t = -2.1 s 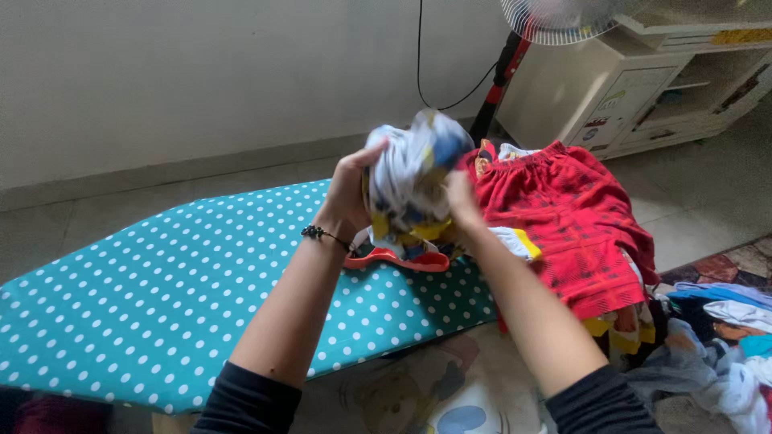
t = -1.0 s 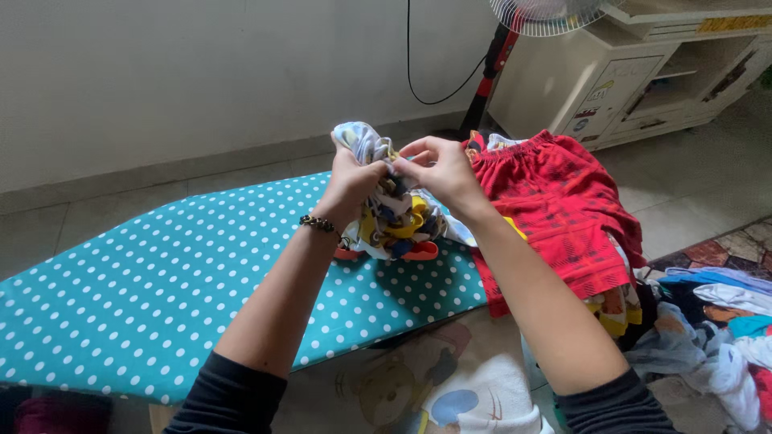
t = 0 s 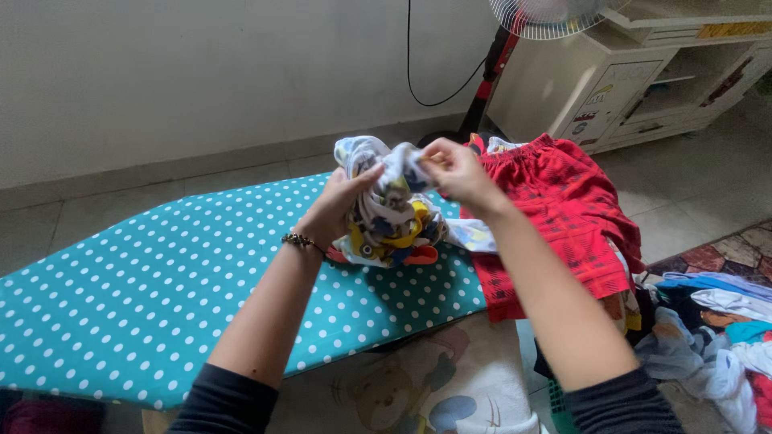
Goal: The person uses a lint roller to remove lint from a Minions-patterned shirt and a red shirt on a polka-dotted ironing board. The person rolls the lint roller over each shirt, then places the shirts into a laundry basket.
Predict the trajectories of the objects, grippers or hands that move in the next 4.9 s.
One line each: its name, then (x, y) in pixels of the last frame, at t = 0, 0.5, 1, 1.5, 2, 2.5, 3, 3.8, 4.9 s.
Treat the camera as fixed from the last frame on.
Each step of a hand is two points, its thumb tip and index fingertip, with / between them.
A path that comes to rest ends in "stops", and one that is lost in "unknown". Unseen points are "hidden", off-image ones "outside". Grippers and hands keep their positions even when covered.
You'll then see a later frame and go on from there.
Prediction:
Minions-patterned shirt: (386, 205) (396, 196) (421, 164) (430, 184) (420, 181) (436, 144) (408, 169) (437, 157) (425, 166)
left hand: (377, 174)/(383, 174) (381, 205)/(347, 182) (381, 140)/(373, 165) (396, 144)/(409, 143) (417, 138)/(423, 135) (452, 160)/(444, 150) (406, 160)/(404, 155) (445, 164)/(447, 157) (432, 161)/(428, 159)
right hand: (417, 162)/(417, 158) (427, 194)/(435, 148) (485, 85)/(473, 84) (480, 110)/(481, 104) (466, 168)/(461, 152) (428, 134)/(410, 142) (425, 168)/(413, 163) (432, 157)/(425, 155) (440, 165)/(441, 162)

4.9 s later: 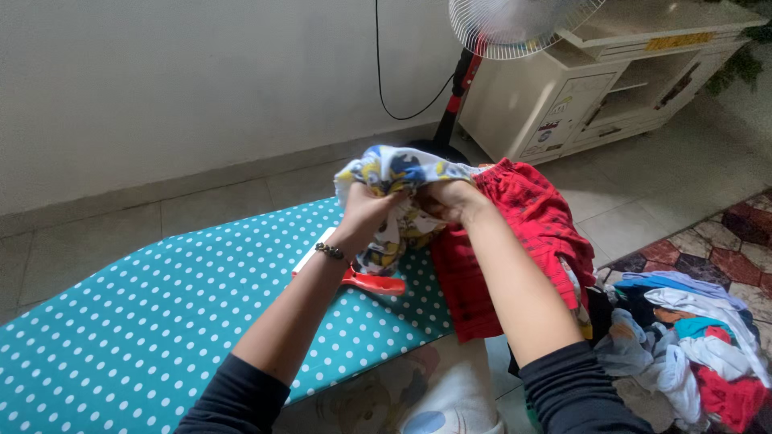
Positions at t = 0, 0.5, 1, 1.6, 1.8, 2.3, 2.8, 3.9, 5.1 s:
Minions-patterned shirt: (398, 190) (394, 187) (372, 204) (314, 201) (319, 201) (282, 209) (316, 200) (291, 174) (289, 178)
orange-handled lint roller: (350, 276) (350, 276) (350, 276) (350, 276) (341, 273) (492, 189) (489, 203) stops
left hand: (403, 190)/(400, 186) (403, 192)/(394, 181) (340, 177)/(340, 171) (236, 181)/(233, 184) (254, 185)/(249, 185) (240, 189)/(239, 179) (363, 194)/(360, 189) (211, 170)/(209, 161) (197, 151)/(204, 152)
right hand: (413, 187)/(414, 183) (406, 179)/(393, 183) (423, 200)/(405, 196) (429, 220)/(430, 216) (357, 283)/(353, 259) (523, 216)/(509, 183) (362, 245)/(367, 214) (372, 141)/(366, 131) (368, 162)/(371, 139)

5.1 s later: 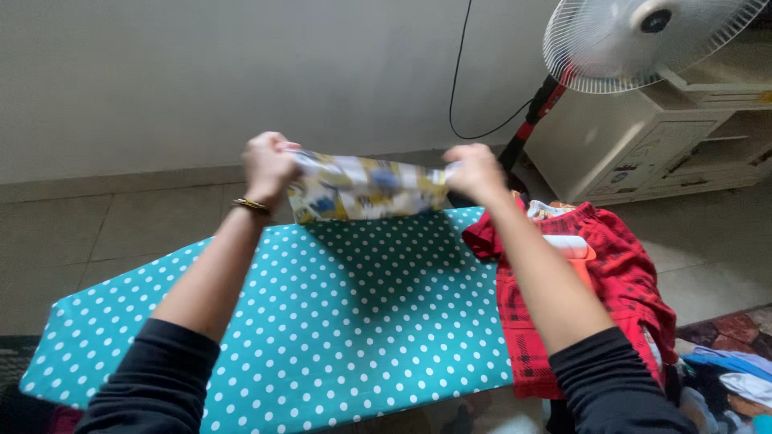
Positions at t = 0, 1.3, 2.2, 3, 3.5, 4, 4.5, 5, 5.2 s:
Minions-patterned shirt: (364, 188) (353, 148) (378, 242) (385, 186) (368, 136) (364, 250) (377, 287) stops
orange-handled lint roller: (572, 256) (572, 256) (572, 256) (572, 256) (572, 256) (572, 256) (577, 255) (603, 234) (566, 229)
left hand: (286, 151)/(292, 152) (206, 92)/(210, 92) (234, 190)/(278, 201) (304, 150)/(305, 134) (270, 125)/(273, 114) (275, 281)/(277, 268) (276, 313)/(261, 310) (298, 294)/(284, 269) (294, 295)/(278, 274)
right hand: (444, 184)/(450, 160) (477, 117)/(471, 117) (478, 210)/(467, 219) (484, 148)/(477, 149) (481, 158)/(479, 152) (471, 267)/(467, 265) (559, 269)/(570, 249) (589, 253)/(623, 250) (575, 252)/(578, 232)

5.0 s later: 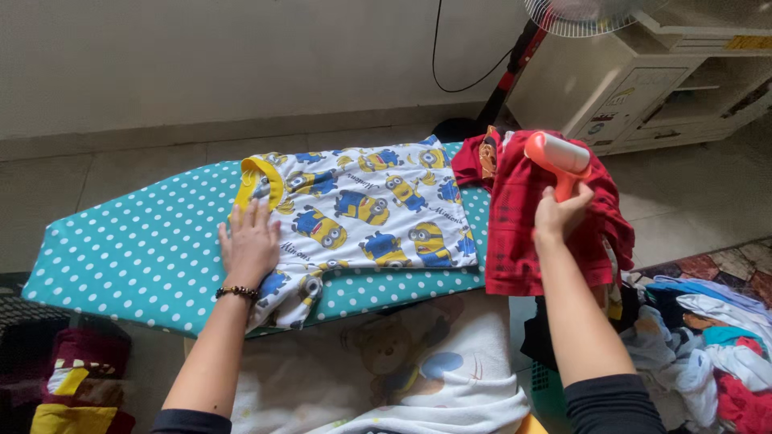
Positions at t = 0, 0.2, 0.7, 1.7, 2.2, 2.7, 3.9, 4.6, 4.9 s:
Minions-patterned shirt: (356, 217) (356, 215) (352, 216) (323, 217) (338, 213) (341, 213) (343, 221) (347, 221) (339, 234)
orange-handled lint roller: (561, 165) (528, 161) (468, 127) (374, 219) (430, 220) (488, 163) (407, 110) (452, 168) (477, 142)
left hand: (277, 223)/(263, 200) (273, 224)/(258, 205) (272, 223)/(256, 203) (233, 217)/(219, 206) (249, 232)/(207, 209) (226, 227)/(235, 202) (269, 185)/(256, 154) (257, 209)/(245, 183) (246, 249)/(236, 220)
right hand: (550, 187)/(580, 182) (536, 185)/(540, 166) (464, 133)/(468, 136) (402, 220)/(397, 223) (445, 205)/(450, 205) (477, 146)/(476, 139) (387, 109)/(389, 113) (463, 140)/(460, 145) (489, 118)/(488, 122)

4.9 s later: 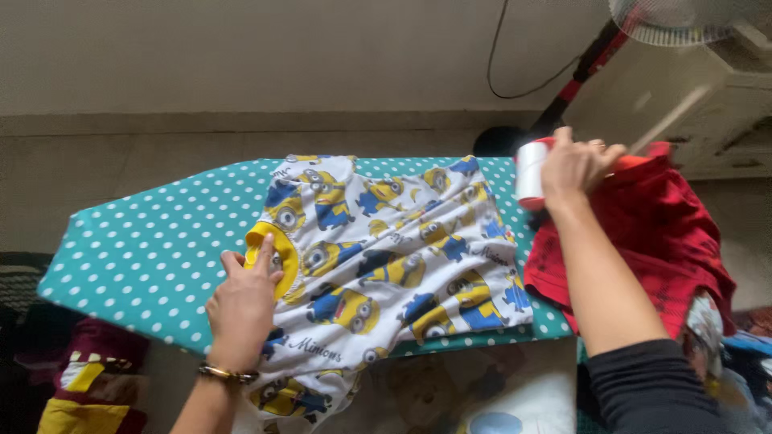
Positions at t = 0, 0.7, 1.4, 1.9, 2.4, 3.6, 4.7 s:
Minions-patterned shirt: (380, 265) (364, 272) (372, 274) (370, 268) (373, 281) (369, 270) (372, 267)
orange-handled lint roller: (545, 171) (402, 193) (334, 201) (484, 180) (292, 197) (433, 190) (505, 210)
left hand: (279, 276)/(269, 242) (260, 206)/(245, 203) (244, 205)/(215, 184) (247, 211)/(235, 203) (253, 211)/(255, 188) (247, 209)/(246, 184) (245, 207)/(231, 189)
right hand: (561, 144)/(559, 148) (407, 165)/(397, 158) (333, 175)/(326, 168) (492, 151)/(485, 148) (300, 163)/(290, 159) (440, 164)/(434, 162) (511, 182)/(506, 178)

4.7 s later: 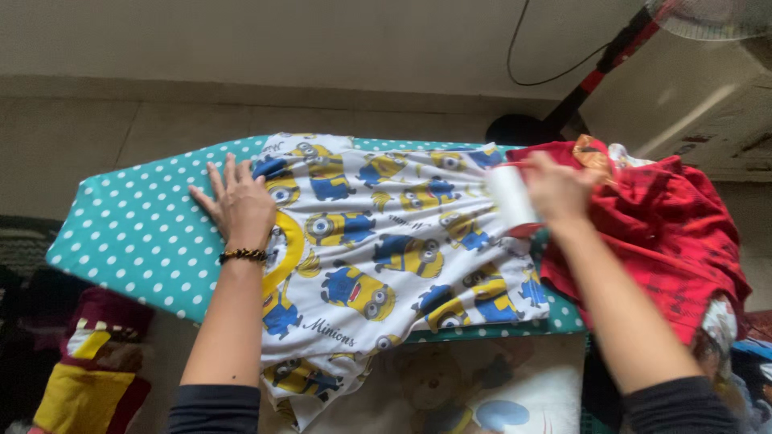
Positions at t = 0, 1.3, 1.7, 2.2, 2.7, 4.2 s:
Minions-patterned shirt: (384, 247) (364, 238) (365, 240) (365, 242) (370, 240) (381, 202)
orange-handled lint roller: (525, 197) (559, 196) stops
left hand: (260, 179)/(245, 160) (411, 234)/(404, 192) (364, 233)/(356, 196) (243, 168)/(222, 150) (289, 137)/(251, 119) (251, 217)/(248, 209)
right hand: (532, 168)/(527, 164) (427, 199)/(436, 168) (424, 243)/(431, 204) (461, 190)/(459, 184) (454, 149)/(461, 139) (518, 258)/(510, 256)

